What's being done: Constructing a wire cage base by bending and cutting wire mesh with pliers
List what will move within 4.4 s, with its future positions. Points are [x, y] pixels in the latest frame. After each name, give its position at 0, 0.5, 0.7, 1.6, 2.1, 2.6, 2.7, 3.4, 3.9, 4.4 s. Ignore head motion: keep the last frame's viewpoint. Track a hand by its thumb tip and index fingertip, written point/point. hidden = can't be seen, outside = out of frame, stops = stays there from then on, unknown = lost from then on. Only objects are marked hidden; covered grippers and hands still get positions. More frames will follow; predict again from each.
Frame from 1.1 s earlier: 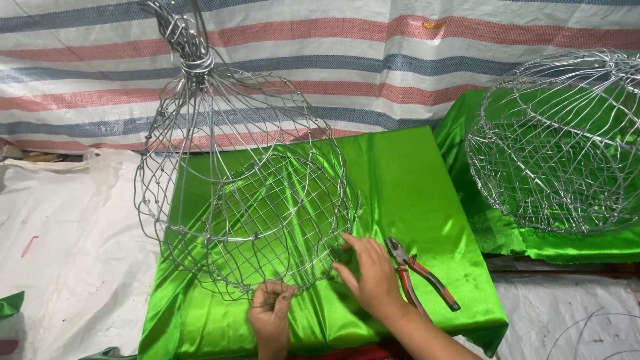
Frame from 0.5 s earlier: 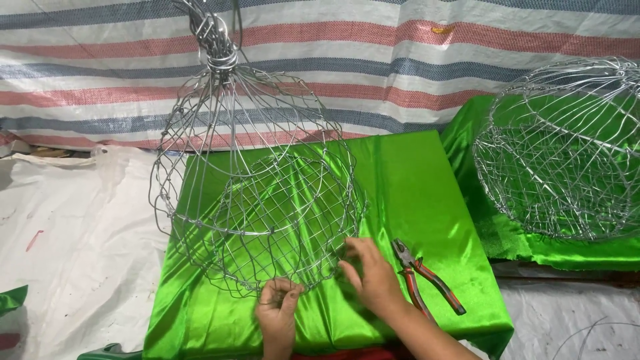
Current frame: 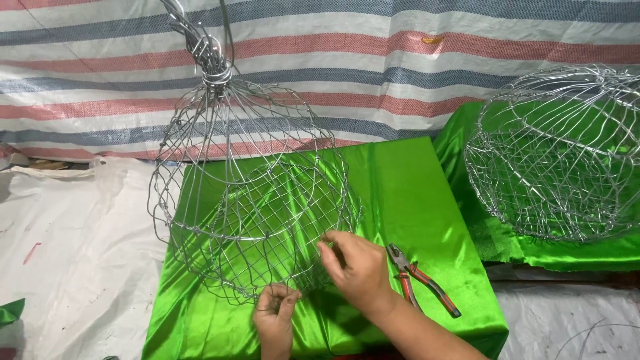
teardrop-shaped wire cage with twisted top: [254, 188] [255, 188] [256, 190] [263, 179] [267, 181] [264, 180] [264, 181] [261, 179] [265, 178] [274, 182]
right hand: [323, 242]/[323, 239] [338, 251]/[330, 247] [339, 249]/[332, 238] [322, 291]/[320, 272] [322, 280]/[339, 249] [317, 285]/[340, 249] [306, 299]/[339, 244] [310, 279]/[322, 252] [325, 272]/[328, 257] [327, 274]/[329, 247]

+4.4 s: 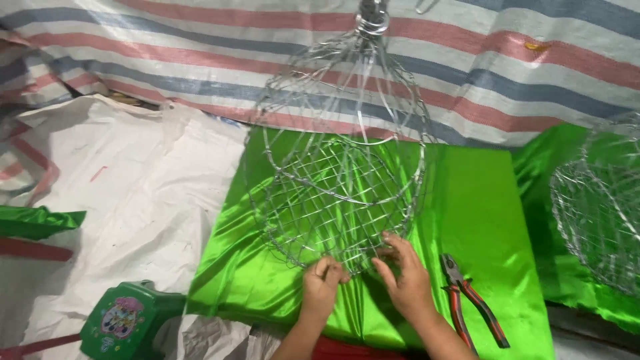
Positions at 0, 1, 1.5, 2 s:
teardrop-shaped wire cage with twisted top: [342, 160] [359, 158] [352, 154] [347, 158]
left hand: [336, 263]/[338, 279] [339, 263]/[344, 273] [320, 282]/[318, 269] [321, 252]/[303, 252]
right hand: [374, 263]/[383, 238] [382, 256]/[380, 253] stops

